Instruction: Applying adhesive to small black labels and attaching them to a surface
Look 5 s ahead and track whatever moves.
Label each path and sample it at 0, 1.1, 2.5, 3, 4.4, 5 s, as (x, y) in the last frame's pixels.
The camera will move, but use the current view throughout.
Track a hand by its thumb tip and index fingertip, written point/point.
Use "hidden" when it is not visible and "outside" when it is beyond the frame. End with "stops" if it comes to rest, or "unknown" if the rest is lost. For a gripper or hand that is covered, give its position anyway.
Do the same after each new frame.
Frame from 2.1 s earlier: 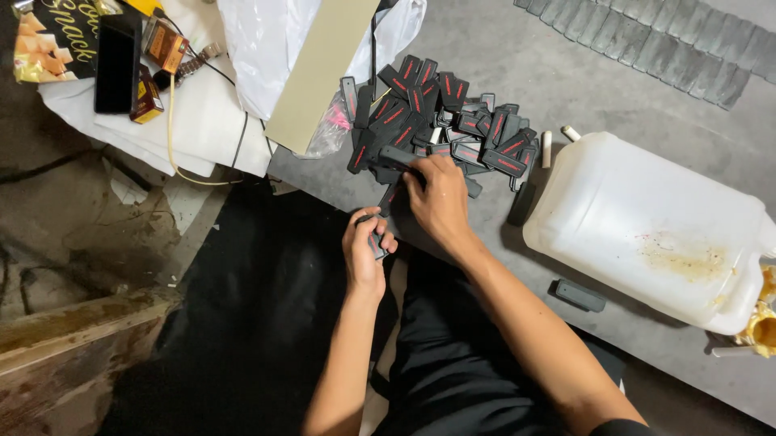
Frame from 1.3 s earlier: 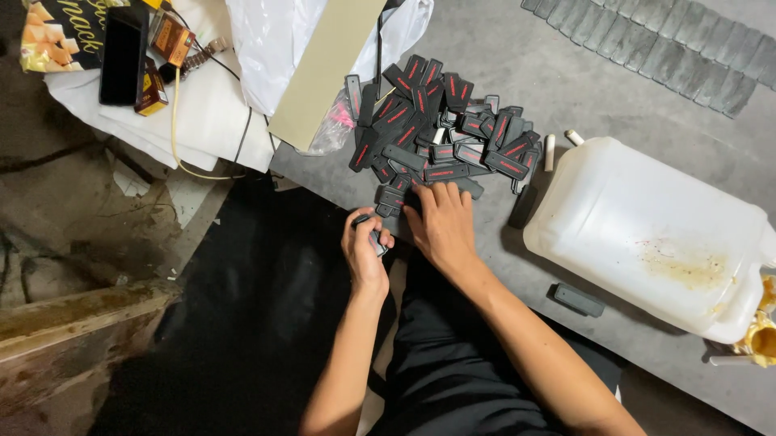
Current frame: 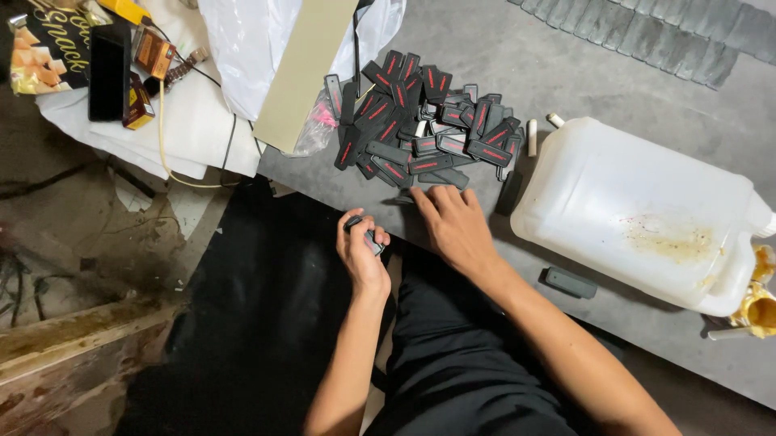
uneven stack of black labels: (366, 235) (450, 225) (465, 207) (471, 200) (481, 207) (481, 207)
left hand: (366, 219)/(361, 212) (462, 238)/(469, 205) (458, 223)/(462, 202) (468, 221)/(467, 197) (348, 158)/(333, 138) (351, 164)/(337, 141)
right hand: (424, 210)/(414, 191) (479, 243)/(477, 216) (484, 221)/(481, 206) (475, 217)/(485, 201) (378, 128)/(361, 105) (382, 121)/(369, 112)

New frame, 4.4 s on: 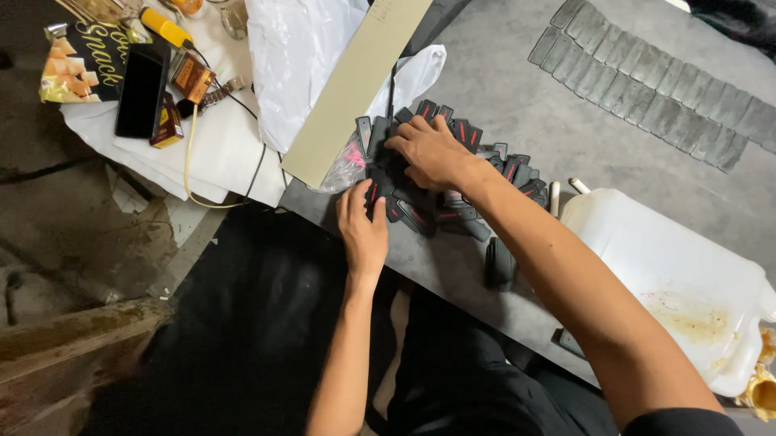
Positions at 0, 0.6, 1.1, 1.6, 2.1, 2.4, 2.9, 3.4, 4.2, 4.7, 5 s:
thick stack of black labels: (372, 197) (375, 196) (374, 200) (428, 230) (462, 256) (444, 248) (460, 255) (451, 254) (370, 250) (377, 246) (391, 239)
left hand: (380, 200)/(369, 180) (382, 205)/(371, 182) (381, 206)/(368, 184) (424, 228)/(429, 218) (459, 246)/(473, 236) (435, 239)/(448, 230) (459, 251)/(479, 242) (442, 244)/(451, 233) (360, 236)/(368, 231) (368, 233)/(375, 228) (385, 227)/(393, 219)
right hand: (411, 171)/(397, 148) (415, 165)/(403, 154) (436, 137)/(431, 132) (465, 233)/(464, 221) (465, 279)/(466, 272) (479, 269)/(471, 263) (465, 275)/(461, 254) (451, 265)/(463, 262) (378, 201)/(377, 156) (390, 179)/(402, 176) (424, 181)/(441, 194)

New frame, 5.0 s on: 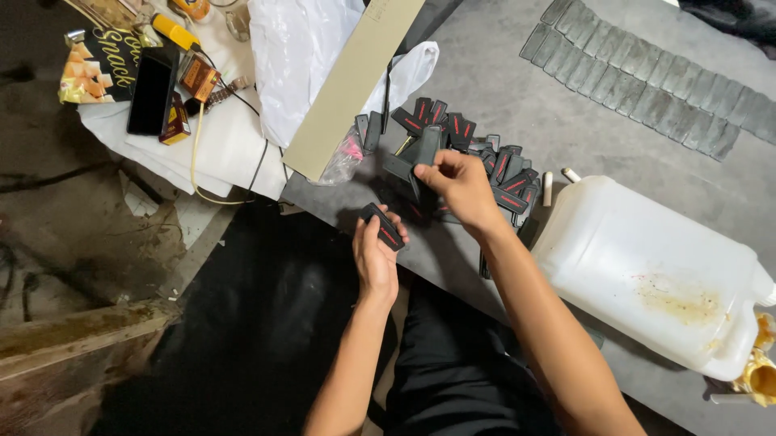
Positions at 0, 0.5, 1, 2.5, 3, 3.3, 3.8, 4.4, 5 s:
thick stack of black labels: (383, 228) (409, 229) (410, 234) (359, 246) (372, 227) (389, 224) (410, 243) (407, 237) (399, 229)
left hand: (377, 215)/(385, 209) (402, 220)/(418, 213) (398, 221)/(415, 214) (362, 219)/(369, 237) (347, 213)/(367, 204) (377, 212)/(394, 202) (399, 224)/(408, 218) (404, 217)/(408, 214) (392, 213)/(402, 211)
right hand: (413, 170)/(429, 183) (423, 254)/(423, 255) (451, 247)/(448, 248) (409, 164)/(406, 154) (394, 181)/(388, 165) (401, 252)/(393, 241) (444, 247)/(444, 233) (436, 248)/(432, 236) (407, 255)/(396, 243)

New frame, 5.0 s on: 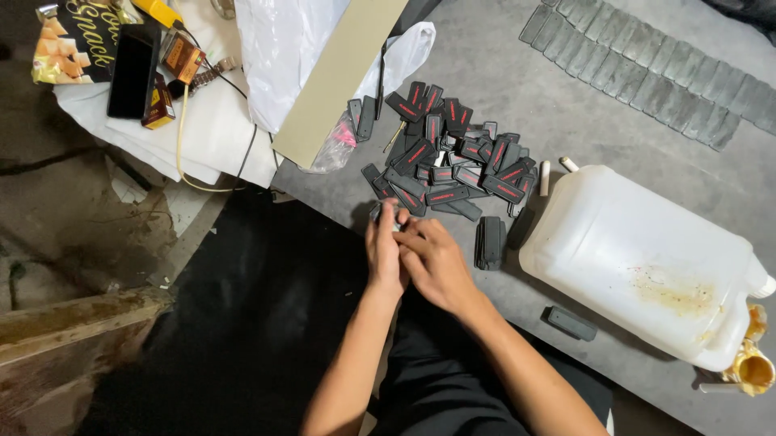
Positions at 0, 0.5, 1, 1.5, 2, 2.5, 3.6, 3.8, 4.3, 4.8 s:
thick stack of black labels: (393, 220) (373, 232) (383, 223) (380, 227) (365, 229) (362, 225) (362, 228) (365, 233) (399, 236) (411, 231)
single plain black label: hidden hidden hidden hidden hidden hidden (378, 178) (391, 198) stops
left hand: (386, 204)/(396, 201) (372, 203)/(379, 212) (374, 200)/(384, 198) (353, 207)/(373, 199) (361, 205)/(360, 203) (362, 203)/(359, 202) (358, 200)/(369, 207) (350, 209)/(356, 207) (383, 218)/(401, 206) (360, 235)/(377, 208)
right hand: (401, 247)/(390, 235) (421, 161)/(411, 153) (391, 231)/(380, 209) (400, 194)/(397, 178) (400, 209)/(404, 191) (406, 182)/(404, 172) (373, 179)/(378, 170) (410, 209)/(410, 195) (413, 244)/(405, 216) (421, 246)/(425, 219)

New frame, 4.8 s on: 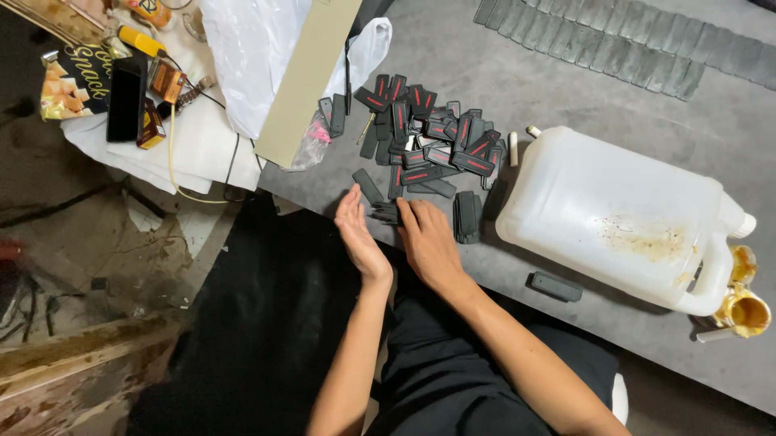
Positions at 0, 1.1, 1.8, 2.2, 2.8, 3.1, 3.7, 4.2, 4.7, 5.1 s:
thick stack of black labels: (388, 213) (415, 224) (424, 255) (424, 262) (432, 214) (438, 215) (444, 206) stops
neat stack of black labels: (555, 287) (555, 287) (555, 287) (555, 287) (555, 287) (554, 286) (551, 285) (541, 288) (563, 302) (618, 274)
left hand: (337, 220)/(352, 194) (424, 219)/(421, 199) (437, 246)/(444, 241) (435, 257)/(416, 261) (418, 224)/(414, 207) (450, 235)/(431, 199) (455, 224)/(444, 190) (504, 262)/(515, 255) (567, 302)/(579, 289) (615, 279)/(635, 262)
right hand: (400, 227)/(399, 199) (412, 220)/(418, 205) (415, 284)/(420, 203) (418, 278)/(410, 216) (434, 250)/(431, 190) (528, 285)/(521, 277) (565, 305)/(577, 278) (559, 310)/(561, 280) (569, 314)/(562, 292) (639, 292)/(642, 265)

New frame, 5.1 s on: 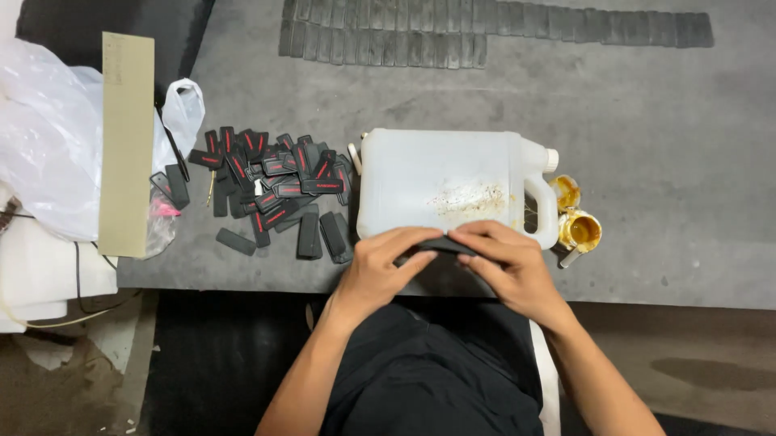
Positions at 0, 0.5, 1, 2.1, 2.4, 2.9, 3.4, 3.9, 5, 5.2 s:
white plastic jerrycan: (455, 185) (455, 185) (456, 191) (455, 227) stops
neat stack of black labels: (444, 246) (442, 161) (447, 191) (447, 191) (447, 191) (450, 194) stops
pale glue applicator stick: (569, 258) (569, 258) (569, 258) (569, 258) (569, 258) (569, 258) (571, 260) (574, 262) (610, 237) (600, 238)
left hand: (437, 253)/(443, 233) (430, 176)/(434, 151) (411, 147)/(405, 108) (410, 185)/(409, 160) (432, 203)/(435, 171) (444, 201)/(447, 180) (448, 212)/(445, 169) (448, 202)/(445, 171) (445, 195)/(443, 172) (444, 194)/(442, 172)
right hand: (459, 257)/(451, 233) (457, 170)/(447, 152) (488, 151)/(496, 118) (495, 193)/(493, 166) (483, 209)/(488, 171) (469, 208)/(463, 182) (563, 216)/(563, 200) (564, 261)/(580, 260) (617, 238)/(621, 235) (604, 235)/(607, 233)

